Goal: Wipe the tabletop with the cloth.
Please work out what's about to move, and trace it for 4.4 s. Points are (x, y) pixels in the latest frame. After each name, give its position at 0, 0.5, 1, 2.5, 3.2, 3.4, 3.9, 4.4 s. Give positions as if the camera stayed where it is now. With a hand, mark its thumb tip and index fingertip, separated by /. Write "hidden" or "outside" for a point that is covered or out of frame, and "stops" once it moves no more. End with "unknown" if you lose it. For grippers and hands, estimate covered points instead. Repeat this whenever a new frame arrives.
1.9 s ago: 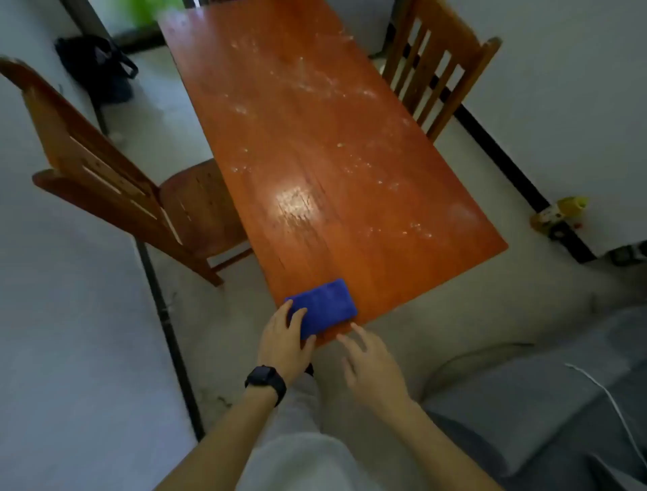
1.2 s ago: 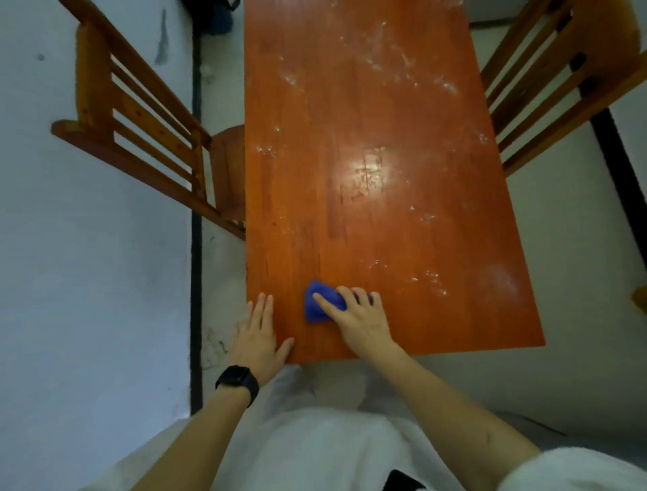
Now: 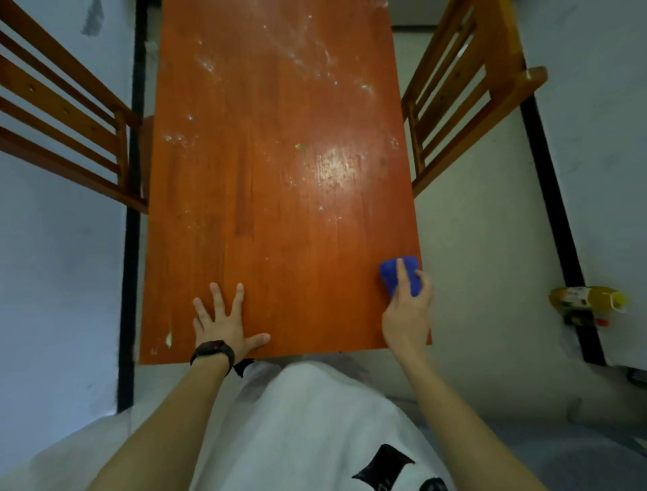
blue cloth: (400, 276) (454, 321) (292, 318) (174, 275) (138, 346) (151, 365) (177, 315) (283, 255)
left hand: (272, 336)/(238, 284) (272, 336)/(238, 285) (261, 339)/(235, 287) (167, 352)/(140, 315) (126, 367)/(132, 340) (113, 381)/(133, 346) (131, 342)/(131, 319) (196, 309)/(164, 276)
right hand: (398, 298)/(402, 265) (448, 340)/(460, 308) (306, 343)/(286, 309) (199, 288)/(183, 256) (165, 343)/(135, 327) (173, 348)/(146, 349) (203, 322)/(185, 298) (296, 283)/(294, 250)

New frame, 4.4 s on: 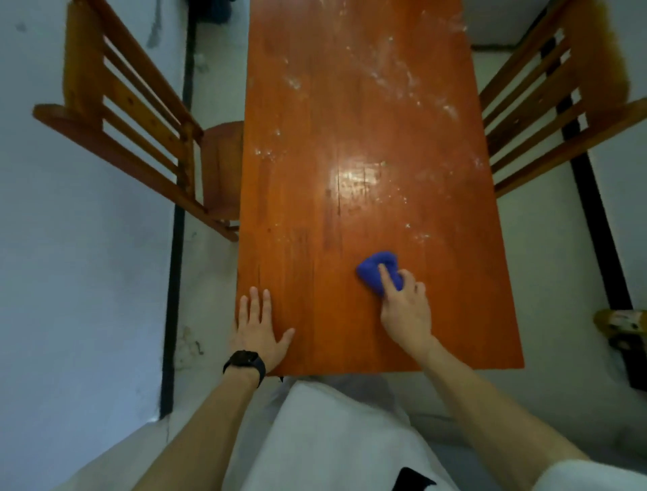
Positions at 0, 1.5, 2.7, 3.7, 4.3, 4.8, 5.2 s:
blue cloth: (379, 272) (367, 281) (338, 248) (244, 236) (264, 396) (328, 315) (293, 256)
left hand: (293, 323)/(261, 289) (301, 326)/(262, 288) (269, 334)/(253, 301) (252, 372)/(225, 354) (248, 407)/(229, 370) (286, 363)/(262, 331) (286, 295)/(266, 266)
right hand: (390, 301)/(388, 267) (375, 308)/(369, 274) (351, 262)/(347, 227) (269, 249)/(247, 227) (284, 392)/(252, 390) (352, 339)/(329, 310) (306, 279)/(293, 251)

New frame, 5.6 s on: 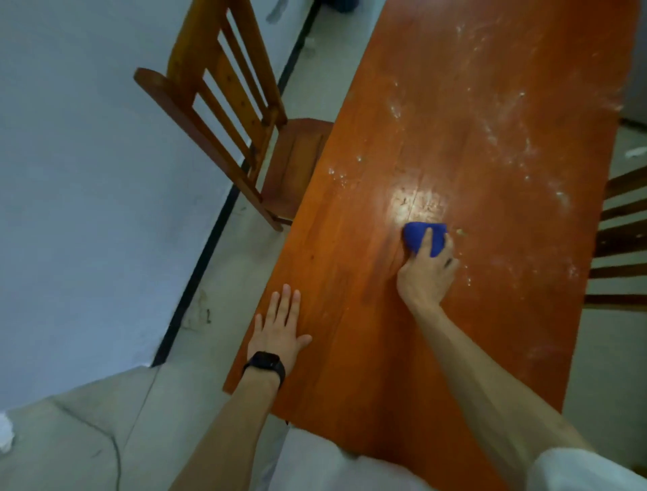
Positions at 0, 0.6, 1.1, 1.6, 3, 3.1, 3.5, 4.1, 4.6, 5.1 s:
blue cloth: (425, 239) (386, 187) (385, 151) (354, 132) (479, 292) (415, 277) (444, 298) (500, 334) (582, 395) (598, 384)
left hand: (309, 332)/(293, 289) (295, 285)/(280, 258) (297, 247)/(273, 235) (299, 243)/(274, 234) (303, 248)/(275, 233) (301, 249)/(274, 235) (295, 283)/(279, 244) (323, 317)/(310, 274) (392, 329)/(381, 281) (430, 337)/(415, 288)
right hand: (412, 259)/(430, 232) (381, 209)/(388, 178) (383, 175)/(389, 143) (358, 157)/(365, 120) (460, 306)/(483, 284) (403, 294)/(421, 268) (426, 314)/(446, 290) (480, 346)/(506, 328) (561, 403)/(592, 390) (576, 399)/(611, 380)

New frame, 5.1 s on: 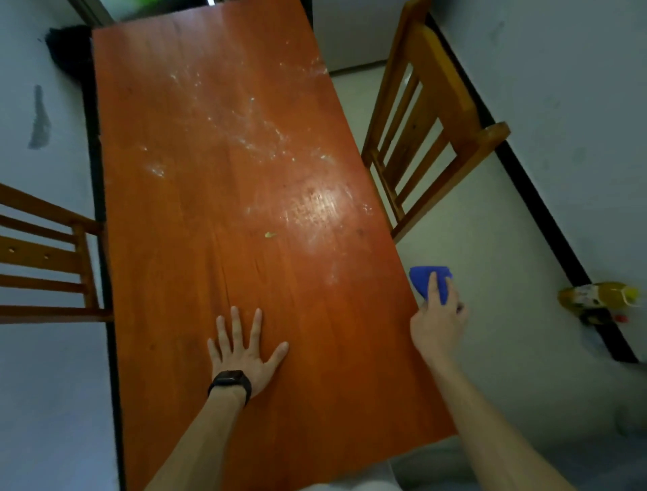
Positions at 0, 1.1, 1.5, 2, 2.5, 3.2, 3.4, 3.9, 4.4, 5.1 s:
blue cloth: (431, 283) (329, 273) (359, 251) (277, 246) (285, 235) (276, 226) (252, 213) (398, 237) (417, 245) (210, 309)
left hand: (287, 344)/(256, 310) (286, 342)/(250, 310) (256, 295)/(233, 275) (249, 278)/(230, 257) (250, 277)/(228, 256) (251, 277)/(228, 256) (250, 277)/(228, 256) (250, 276)/(229, 255) (250, 279)/(228, 259) (128, 469)/(106, 451)
right hand: (425, 306)/(436, 274) (344, 302)/(325, 266) (360, 277)/(359, 241) (290, 270)/(273, 241) (287, 256)/(283, 225) (281, 247)/(273, 219) (259, 233)/(251, 205) (388, 251)/(404, 231) (409, 263)/(423, 237) (225, 333)/(222, 293)

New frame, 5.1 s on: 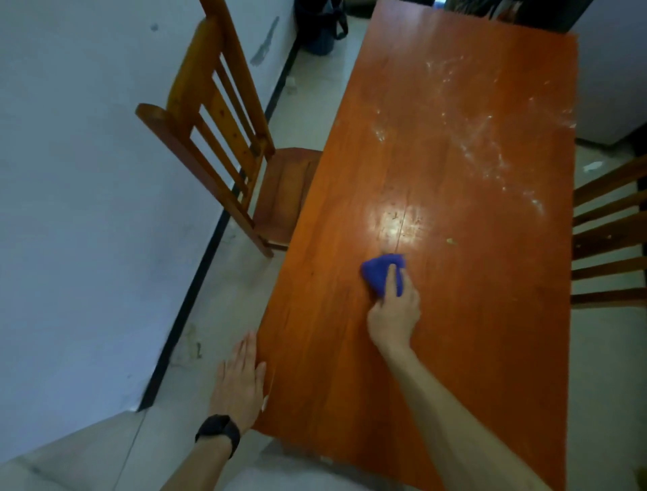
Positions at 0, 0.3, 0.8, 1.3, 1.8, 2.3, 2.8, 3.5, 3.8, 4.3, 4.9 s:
blue cloth: (383, 274) (370, 264) (267, 327) (288, 407) (412, 431) outside outside outside outside outside outside
left hand: (260, 358)/(245, 332) (258, 361)/(248, 329) (243, 368)/(245, 344) (240, 391)/(239, 366) (369, 431)/(374, 391) outside/(468, 447) outside/(570, 473) outside outside outside outside
right hand: (385, 302)/(401, 268) (381, 286)/(386, 253) (295, 332)/(273, 302) (313, 420)/(294, 382) (427, 473)/(414, 424) outside outside outside outside outside outside

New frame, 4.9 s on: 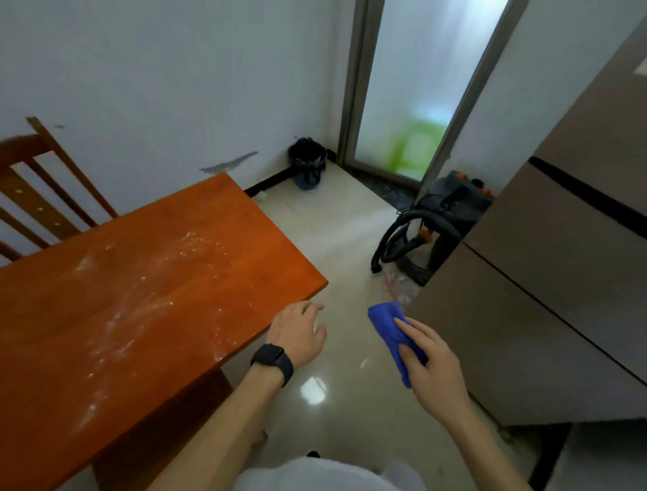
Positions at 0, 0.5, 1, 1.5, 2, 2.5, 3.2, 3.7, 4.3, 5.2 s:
blue cloth: (395, 335) (365, 215) (303, 193) (214, 161) (223, 213) (251, 228) (234, 238) (262, 273) (293, 280) (55, 387)
left hand: (323, 322)/(321, 303) (311, 239)/(301, 233) (270, 234)/(257, 238) (258, 226)/(242, 234) (276, 233)/(263, 250) (304, 261)/(303, 286) (323, 260)/(305, 281) (336, 269)/(323, 282) (324, 275)/(318, 271) (233, 337)/(235, 358)
right hand: (404, 347)/(393, 322) (374, 219)/(361, 209) (312, 193)/(296, 191) (223, 160)/(208, 149) (235, 205)/(216, 212) (257, 218)/(234, 227) (248, 232)/(222, 233) (271, 262)/(249, 274) (285, 264)/(284, 287) (67, 362)/(36, 396)

